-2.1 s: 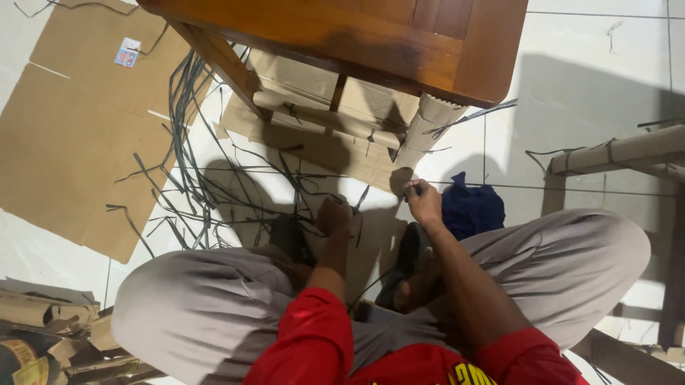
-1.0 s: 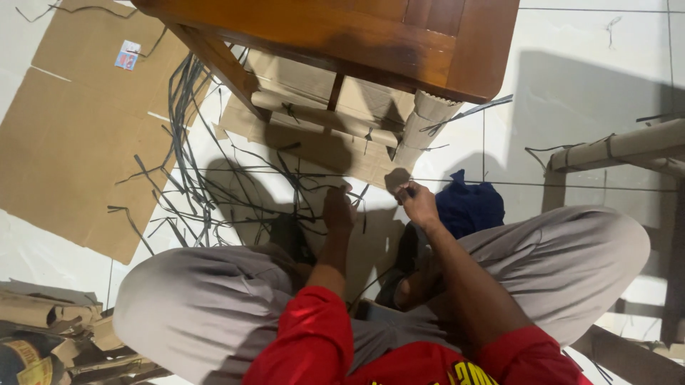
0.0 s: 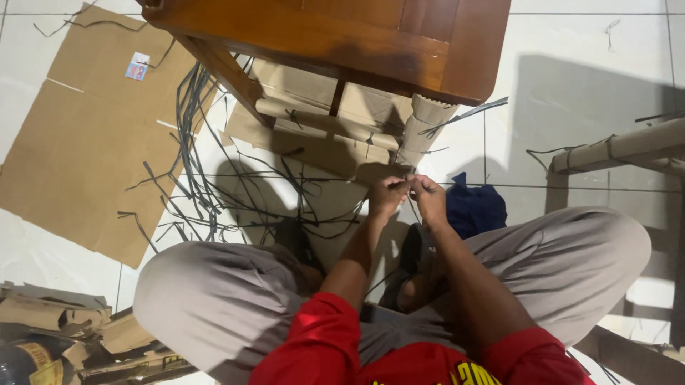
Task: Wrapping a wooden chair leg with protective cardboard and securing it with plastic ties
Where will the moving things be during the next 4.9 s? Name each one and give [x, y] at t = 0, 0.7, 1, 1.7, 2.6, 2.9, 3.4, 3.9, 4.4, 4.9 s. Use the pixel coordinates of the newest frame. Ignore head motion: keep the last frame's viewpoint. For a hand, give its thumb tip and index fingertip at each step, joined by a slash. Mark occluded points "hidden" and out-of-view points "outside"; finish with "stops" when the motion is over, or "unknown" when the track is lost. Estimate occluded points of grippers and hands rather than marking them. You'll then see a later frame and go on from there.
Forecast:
black plastic tie: [410, 195] [428, 192] [423, 179] [417, 186] [418, 186] [407, 197] [403, 213] [406, 211] stops
left hand: [406, 186]/[404, 183] [413, 180]/[398, 169] [403, 182]/[402, 173] [388, 179]/[391, 185] [384, 180]/[383, 186] [391, 197]/[391, 195] [406, 206]/[401, 204] [407, 209]/[402, 207] [408, 216]/[405, 210] [403, 212]/[404, 206]
right hand: [410, 177]/[406, 179] [453, 179]/[450, 184] [441, 169]/[439, 176] [425, 173]/[427, 176] [430, 175]/[430, 177] [420, 189]/[419, 193] [408, 223]/[406, 222] [414, 221]/[411, 215] [409, 211]/[411, 213] [414, 214]/[416, 215]

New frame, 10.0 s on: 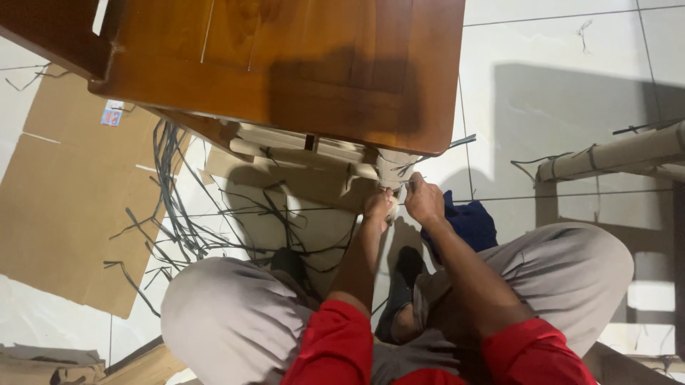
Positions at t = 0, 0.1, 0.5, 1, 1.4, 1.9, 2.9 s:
right hand: [408, 186]/[411, 188] [409, 187]/[411, 188] [408, 190]/[404, 190] [406, 196]/[400, 194] [407, 185]/[401, 184] [404, 188]/[401, 182] [400, 189]/[397, 189]

